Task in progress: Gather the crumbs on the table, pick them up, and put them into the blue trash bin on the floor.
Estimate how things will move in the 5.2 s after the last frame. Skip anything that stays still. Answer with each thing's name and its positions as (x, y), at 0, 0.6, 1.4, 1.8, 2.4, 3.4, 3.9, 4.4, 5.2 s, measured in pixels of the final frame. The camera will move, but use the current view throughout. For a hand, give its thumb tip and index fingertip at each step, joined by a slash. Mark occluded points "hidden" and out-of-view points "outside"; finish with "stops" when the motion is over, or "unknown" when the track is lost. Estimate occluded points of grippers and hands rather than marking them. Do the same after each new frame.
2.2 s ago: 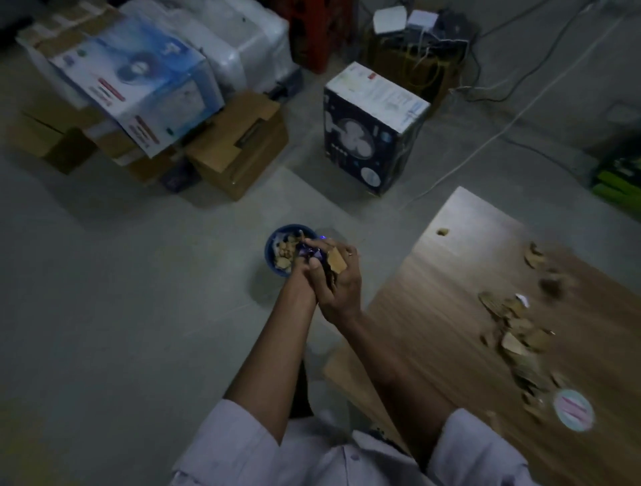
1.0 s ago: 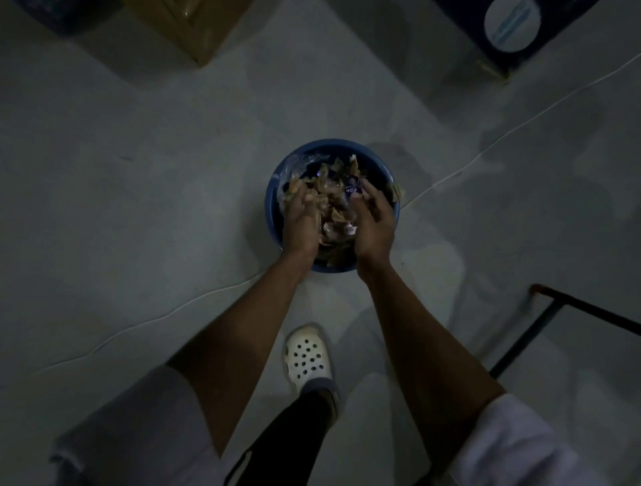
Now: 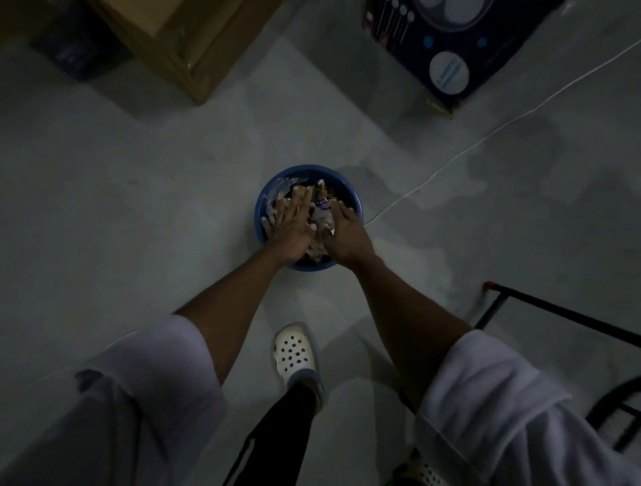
cardboard scraps with purple wrapper: (316, 215) (302, 214) stops
left hand: (313, 223)/(306, 190) outside unknown
right hand: (318, 224)/(328, 205) outside outside outside outside outside outside outside outside

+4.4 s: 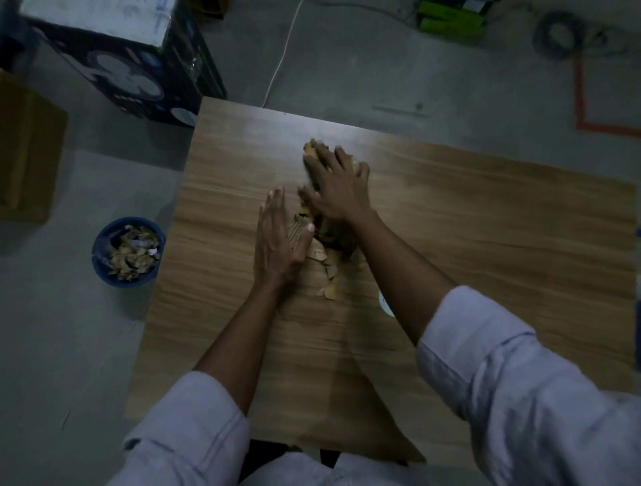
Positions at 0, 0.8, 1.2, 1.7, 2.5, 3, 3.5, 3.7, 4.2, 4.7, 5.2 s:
pile of brown cardboard scraps: (319, 228) (343, 210) (332, 222) (327, 225) (392, 253) (396, 277) (434, 302) (444, 317) (425, 316) (424, 342) (429, 348)
left hand: (308, 226)/(277, 190) (336, 214)/(332, 185) (325, 213)/(326, 185) (324, 236)/(306, 207) (345, 270)/(302, 230) (333, 259)/(327, 264) (365, 242)/(361, 255) (399, 273)/(379, 244) (326, 284)/(323, 270) (312, 290)/(305, 289) (348, 257)/(338, 239)
right hand: (304, 185)/(310, 159) (310, 240)/(342, 188) (319, 226)/(343, 189) (322, 230)/(325, 216) (398, 227)/(397, 239) (404, 255)/(401, 261) (443, 282)/(438, 289) (452, 298)/(448, 307) (433, 297)/(428, 304) (431, 320)/(429, 332) (434, 328)/(432, 337)

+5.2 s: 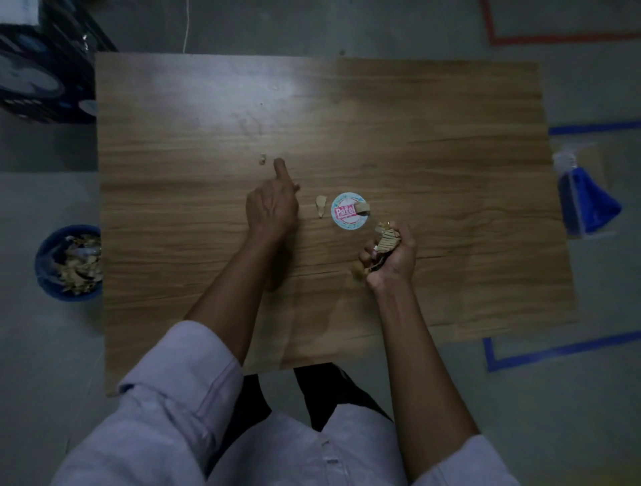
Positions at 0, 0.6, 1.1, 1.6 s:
pile of brown cardboard scraps: (385, 243) (396, 237) (401, 248) (362, 254)
left hand: (293, 185)/(279, 170) (328, 218)/(328, 204) (358, 222)/(354, 215) (274, 239)/(261, 234)
right hand: (386, 225)/(385, 232) (397, 216)/(395, 223) (403, 228)/(396, 234) (362, 235)/(360, 241)

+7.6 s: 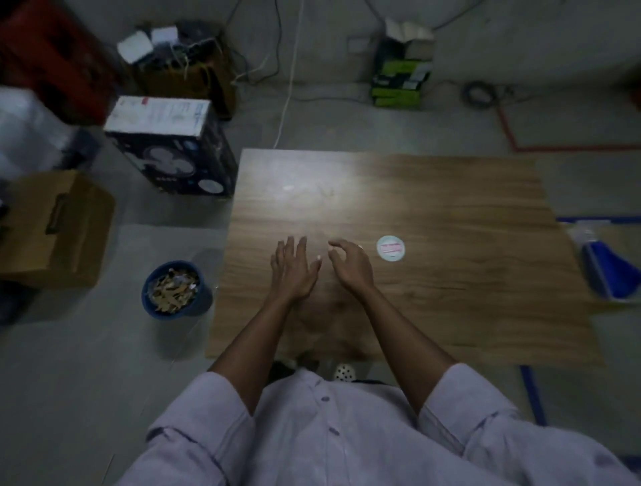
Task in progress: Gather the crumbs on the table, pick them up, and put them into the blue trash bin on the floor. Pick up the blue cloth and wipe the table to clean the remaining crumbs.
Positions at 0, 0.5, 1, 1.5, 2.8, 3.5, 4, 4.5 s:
left hand: (319, 257)/(302, 237) (341, 277)/(332, 262) (282, 265)/(283, 265) (142, 277)/(146, 272) (328, 258)/(334, 255) (474, 314)/(463, 301) (605, 290)/(577, 256) outside
right hand: (332, 253)/(332, 246) (358, 271)/(354, 263) (283, 263)/(281, 258) (146, 271)/(143, 270) (337, 248)/(332, 247) (495, 318)/(489, 309) (602, 286)/(599, 275) outside

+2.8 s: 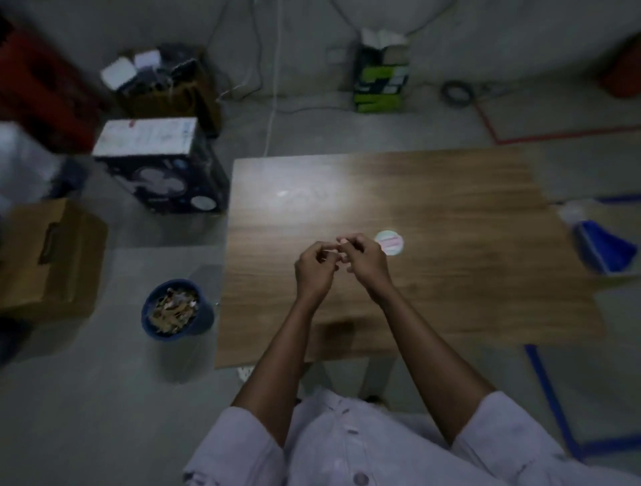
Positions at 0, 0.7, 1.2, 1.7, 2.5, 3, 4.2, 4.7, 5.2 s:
blue cloth: (604, 248) (604, 248) (604, 248) (604, 248) (610, 242) outside (594, 300) (602, 311) (609, 320)
left hand: (332, 255)/(338, 251) (482, 298)/(469, 287) (605, 263)/(575, 233) outside (610, 249)/(601, 244) outside outside/(590, 275) unknown
right hand: (341, 244)/(336, 243) (503, 301)/(496, 293) (602, 260)/(598, 250) outside (614, 229)/(610, 232) outside outside/(583, 284) unknown

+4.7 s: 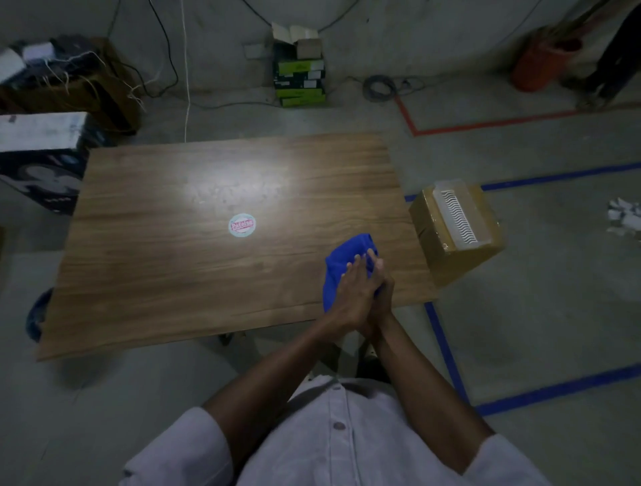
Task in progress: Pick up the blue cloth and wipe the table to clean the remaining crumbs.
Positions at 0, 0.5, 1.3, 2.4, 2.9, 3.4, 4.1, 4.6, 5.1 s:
blue cloth: (390, 268) (411, 277) (396, 274) (401, 259) (338, 280) (377, 230) (386, 256) (354, 250) (385, 234)

